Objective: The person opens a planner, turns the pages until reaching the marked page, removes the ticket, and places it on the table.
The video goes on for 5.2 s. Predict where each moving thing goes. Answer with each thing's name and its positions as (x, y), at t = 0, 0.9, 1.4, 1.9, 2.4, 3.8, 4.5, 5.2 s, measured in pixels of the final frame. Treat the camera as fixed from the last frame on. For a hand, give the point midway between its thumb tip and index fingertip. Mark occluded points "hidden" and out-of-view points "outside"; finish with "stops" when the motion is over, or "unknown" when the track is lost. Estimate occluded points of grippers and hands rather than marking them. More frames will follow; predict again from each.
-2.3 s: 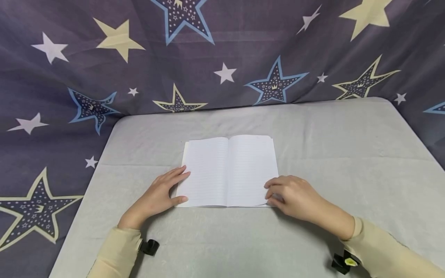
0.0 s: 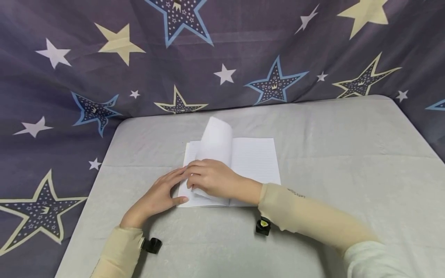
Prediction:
right hand: (186, 187) (194, 190) (196, 191) (239, 183) (270, 191) (265, 188) (267, 171) (204, 167)

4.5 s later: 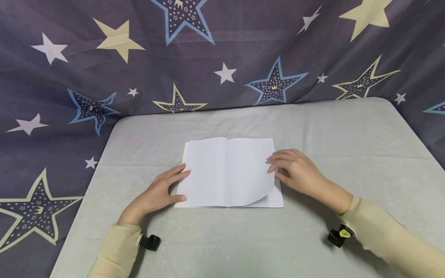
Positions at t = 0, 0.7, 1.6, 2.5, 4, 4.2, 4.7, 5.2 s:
right hand: (267, 172) (204, 167) (191, 175) (204, 176) (268, 189) (268, 174) (241, 165) (213, 188)

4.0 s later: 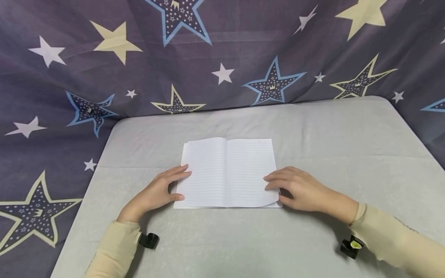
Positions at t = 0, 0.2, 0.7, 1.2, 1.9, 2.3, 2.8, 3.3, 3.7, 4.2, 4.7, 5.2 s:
yellow paper ticket: hidden hidden (255, 169) (255, 169) (255, 169) (255, 169) (255, 169) (254, 169) (255, 167) (283, 155) (304, 147) (304, 149)
right hand: (267, 189) (267, 174) (239, 165) (212, 188) (214, 198) (218, 194) (250, 150) (258, 145) (260, 143) (287, 130) (305, 125) (303, 129)

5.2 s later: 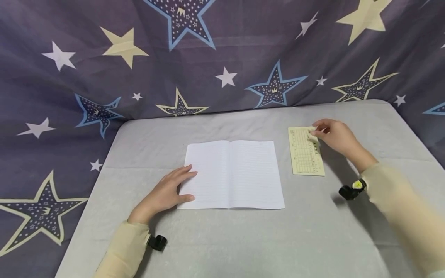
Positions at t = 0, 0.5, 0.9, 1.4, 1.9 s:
left hand: (191, 184) (188, 184) (185, 183) (183, 175) (186, 164)
right hand: (305, 131) (276, 178) (271, 190) stops

